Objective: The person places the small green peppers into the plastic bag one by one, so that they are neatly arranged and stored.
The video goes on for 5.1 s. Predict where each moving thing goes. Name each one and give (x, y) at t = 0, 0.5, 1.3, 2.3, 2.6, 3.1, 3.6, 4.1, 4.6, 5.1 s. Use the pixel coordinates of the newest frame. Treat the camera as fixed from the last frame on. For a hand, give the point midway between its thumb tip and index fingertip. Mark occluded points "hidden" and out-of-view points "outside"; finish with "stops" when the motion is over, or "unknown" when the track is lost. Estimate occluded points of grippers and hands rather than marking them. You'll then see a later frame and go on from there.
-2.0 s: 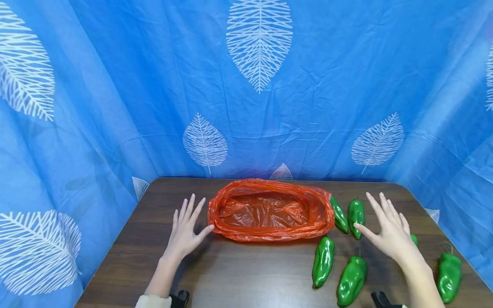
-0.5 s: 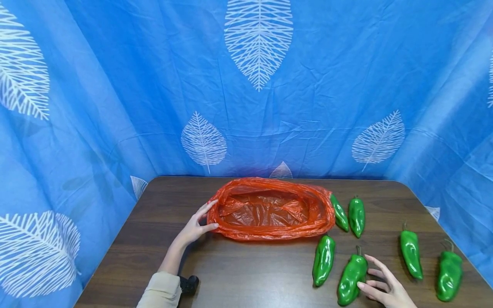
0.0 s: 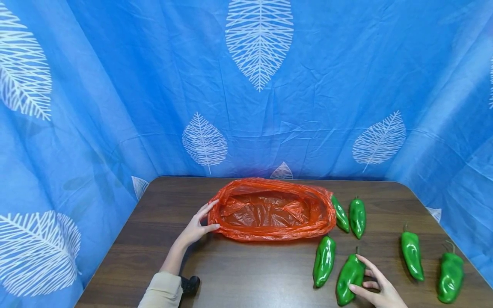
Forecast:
green pepper: (350, 279) (347, 277) (347, 275) (331, 247) (316, 238) (287, 230) (266, 222) (249, 216) (242, 213) (238, 211)
right hand: (357, 272) (347, 268) (347, 269) (338, 243) (320, 234) (289, 226) (268, 218) (250, 209) (242, 207) (239, 204)

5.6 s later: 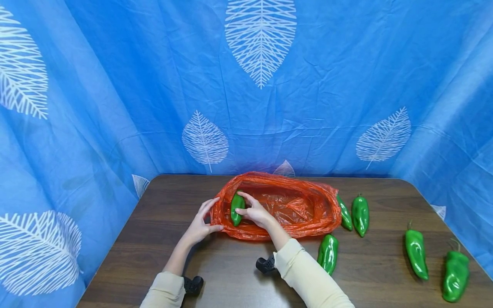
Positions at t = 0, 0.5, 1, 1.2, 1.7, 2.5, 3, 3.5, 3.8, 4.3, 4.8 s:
right hand: (237, 202) (235, 203) (234, 206) (234, 206) (235, 205) (245, 202) (262, 204) (291, 215) (314, 223) (339, 238) (339, 247)

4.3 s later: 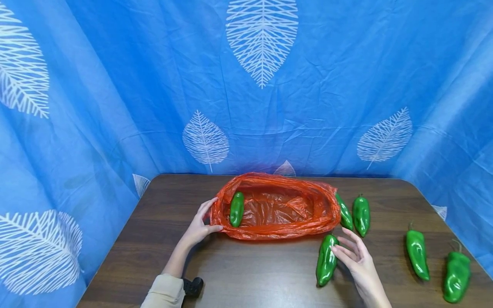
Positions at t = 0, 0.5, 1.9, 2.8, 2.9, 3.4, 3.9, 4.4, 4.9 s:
green pepper: (327, 259) (327, 259) (327, 259) (339, 247) (338, 244) (324, 234) (299, 229) (278, 222) (262, 218)
right hand: (340, 238) (340, 248) (329, 254) (342, 243) (343, 241) (329, 232) (301, 225) (278, 219) (261, 214)

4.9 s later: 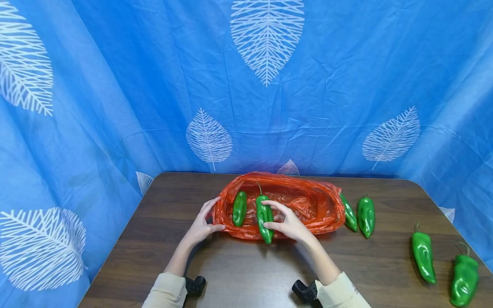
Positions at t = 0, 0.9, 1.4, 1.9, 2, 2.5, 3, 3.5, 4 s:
green pepper: (265, 218) (253, 208) stops
right hand: (264, 214) (251, 204) (251, 204) (249, 204) (249, 204) (251, 203) (263, 201) (293, 200) (338, 202)

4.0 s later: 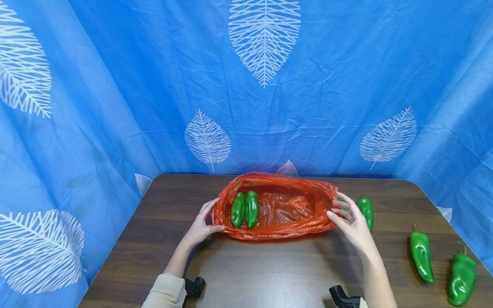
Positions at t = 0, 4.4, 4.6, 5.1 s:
green pepper with long stem: (461, 279) (435, 249) (414, 240) (370, 224)
right hand: (336, 202) (444, 239) (424, 231) (378, 216)

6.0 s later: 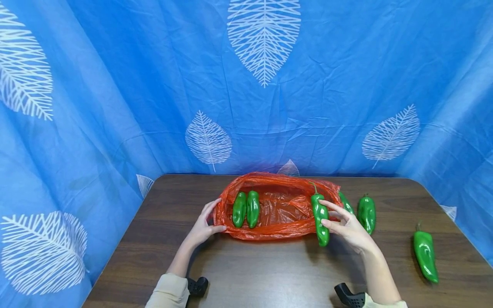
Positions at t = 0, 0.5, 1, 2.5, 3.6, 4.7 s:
green pepper with long stem: (320, 219) (295, 215) (277, 213) (265, 207) stops
right hand: (324, 211) (296, 208) (277, 207) (263, 201) (265, 200) (315, 192)

